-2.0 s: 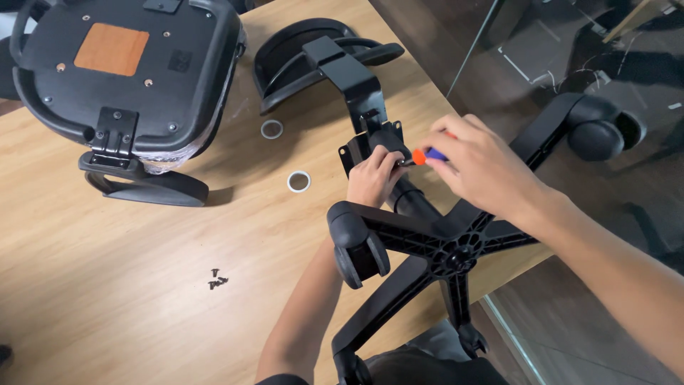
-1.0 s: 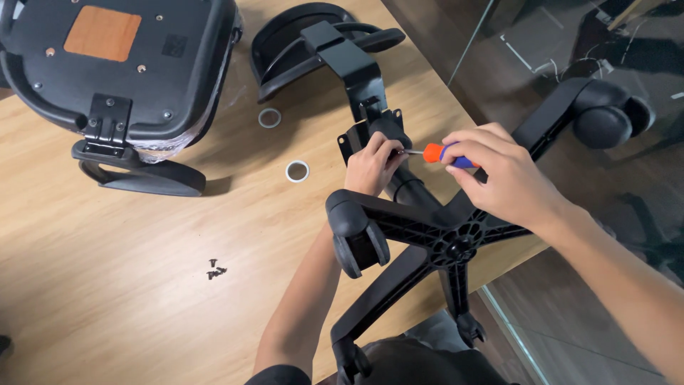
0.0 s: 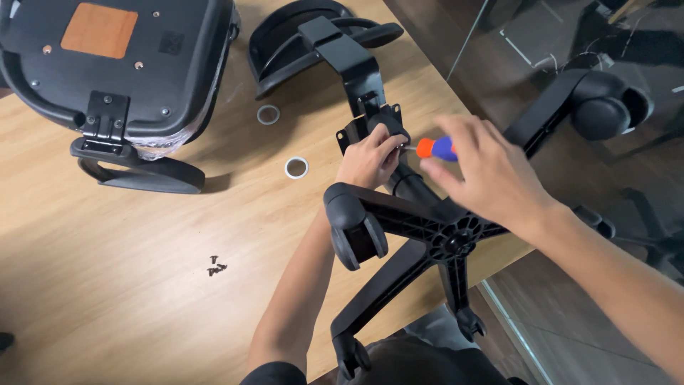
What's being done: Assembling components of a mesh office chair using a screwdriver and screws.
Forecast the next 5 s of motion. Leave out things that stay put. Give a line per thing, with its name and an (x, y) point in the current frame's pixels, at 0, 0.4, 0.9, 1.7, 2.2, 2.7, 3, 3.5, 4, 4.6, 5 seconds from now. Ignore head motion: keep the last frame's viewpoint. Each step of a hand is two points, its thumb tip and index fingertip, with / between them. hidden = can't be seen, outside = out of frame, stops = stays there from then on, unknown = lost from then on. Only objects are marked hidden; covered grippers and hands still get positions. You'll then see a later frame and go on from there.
right hand: (429, 165)/(441, 122) (438, 153)/(444, 128) (428, 153)/(444, 123) (427, 148)/(439, 118) (435, 164)/(422, 160) (434, 141)/(443, 128) (449, 176)/(432, 165) (431, 151)/(437, 136) (428, 154)/(435, 115) (453, 167)/(439, 157) (445, 143)/(455, 141)

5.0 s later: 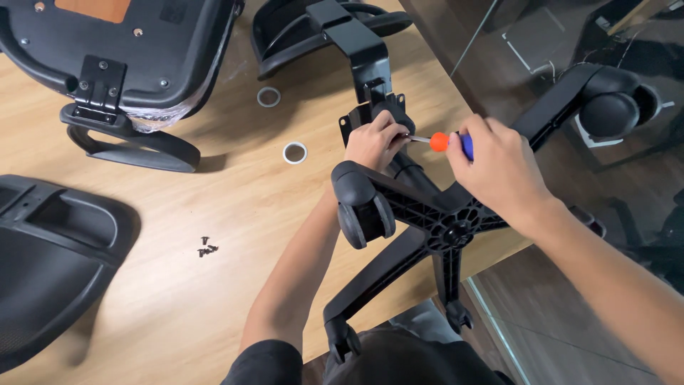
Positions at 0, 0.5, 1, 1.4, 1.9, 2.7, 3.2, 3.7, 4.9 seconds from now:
orange and blue screwdriver: (447, 143) (440, 140) (439, 138) (436, 141) (433, 139) (428, 140) (440, 134) (441, 140) (447, 129)
right hand: (454, 140)/(464, 138) (446, 156)/(439, 140) (443, 153)/(447, 132) (433, 161)/(440, 127) (443, 164)/(427, 146) (438, 161)/(428, 150) (447, 139)/(450, 123) (441, 163)/(440, 134) (455, 131)/(466, 101)

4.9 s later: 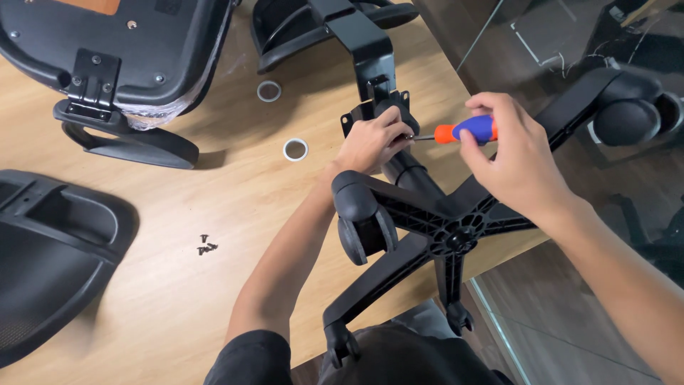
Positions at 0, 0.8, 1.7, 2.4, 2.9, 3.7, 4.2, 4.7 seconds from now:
orange and blue screwdriver: (453, 133) (444, 140) (451, 136) (447, 132) (445, 131) (449, 130) (453, 130) (442, 144)
left hand: (409, 144)/(407, 134) (409, 144)/(410, 134) (407, 144)/(407, 132) (406, 145)/(399, 109) stops
right hand: (462, 135)/(474, 105) (453, 162)/(447, 142) (456, 131)/(483, 129) (452, 131)/(463, 110) (452, 124)/(471, 113) (472, 142)/(464, 121) (472, 141)/(469, 122) (447, 157)/(455, 128)

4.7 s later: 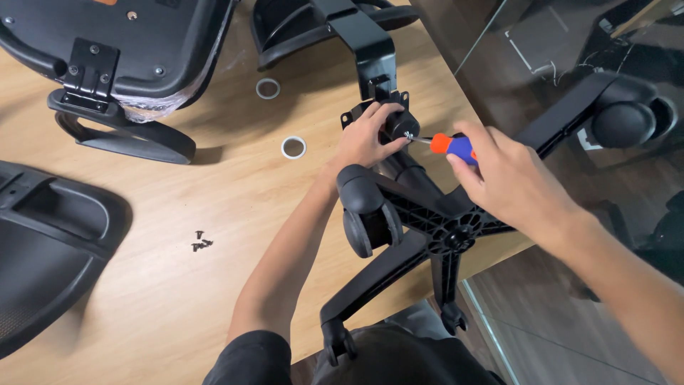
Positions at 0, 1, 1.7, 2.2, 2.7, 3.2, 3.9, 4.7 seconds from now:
orange and blue screwdriver: (447, 145) (439, 140) (443, 148) (450, 141) (447, 147) (451, 140) (326, 110) (261, 206)
small silver fastener: (408, 135) (408, 135) (408, 135) (408, 135) (408, 135) (411, 134) (279, 124) (222, 244)
left hand: (406, 144)/(401, 109) (410, 144)/(416, 122) (410, 145)/(412, 133) (410, 144)/(410, 133) (408, 146)/(408, 134) (416, 142)/(405, 132) (285, 126)/(282, 122) (223, 241)/(222, 246)
right hand: (451, 159)/(460, 129) (446, 150)/(445, 140) (449, 151)/(463, 144) (448, 149)/(467, 121) (467, 164)/(456, 144) (463, 157)/(463, 134) (340, 112)/(342, 93) (274, 212)/(276, 202)

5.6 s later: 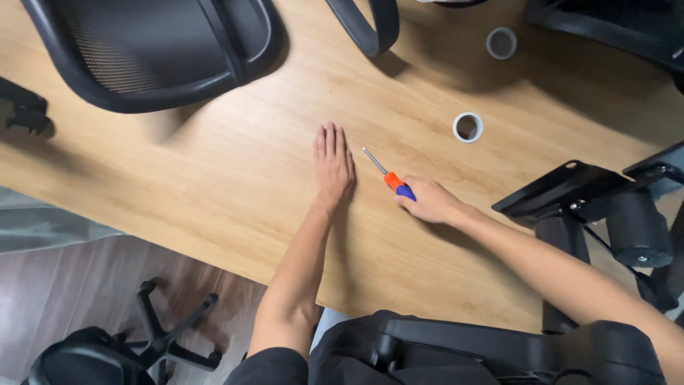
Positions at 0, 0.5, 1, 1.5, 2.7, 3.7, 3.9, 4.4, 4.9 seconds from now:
orange and blue screwdriver: (393, 181) (434, 187) (452, 197) (498, 176) (447, 182) (446, 195) stops
black cylindrical tension knob: (637, 227) (637, 227) (637, 227) (637, 227) (636, 207) (599, 209) (590, 208) (589, 214) (588, 208)
bunch of black screws: hidden hidden (418, 149) hidden (424, 168) stops
left hand: (350, 152)/(338, 127) (407, 163)/(403, 135) (418, 167)/(411, 134) (427, 147)/(429, 121) (455, 160)/(459, 146) (529, 165)/(522, 160) (581, 183)/(585, 196) (626, 181)/(606, 201) (633, 180)/(615, 193)
right hand: (398, 199)/(403, 189) (434, 205)/(443, 196) (453, 216)/(459, 205) (488, 193)/(494, 183) (660, 218)/(664, 223) (638, 205)/(612, 199) (630, 203)/(605, 200) (624, 208)/(605, 211) (627, 203)/(604, 205)

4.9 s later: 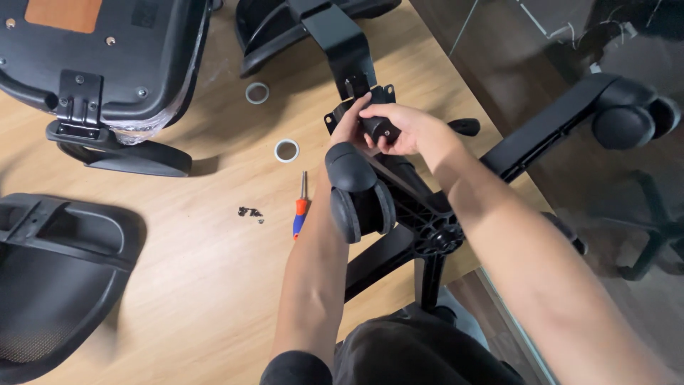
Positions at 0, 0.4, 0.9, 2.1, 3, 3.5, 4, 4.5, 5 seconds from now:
right hand: (363, 110)/(365, 121) (371, 108)/(369, 123) (365, 114)/(369, 128) (367, 108)/(364, 122) (359, 133)/(365, 128) (357, 124)/(359, 121) (371, 99)/(367, 113) (364, 117)/(365, 126) (368, 133)/(379, 117)

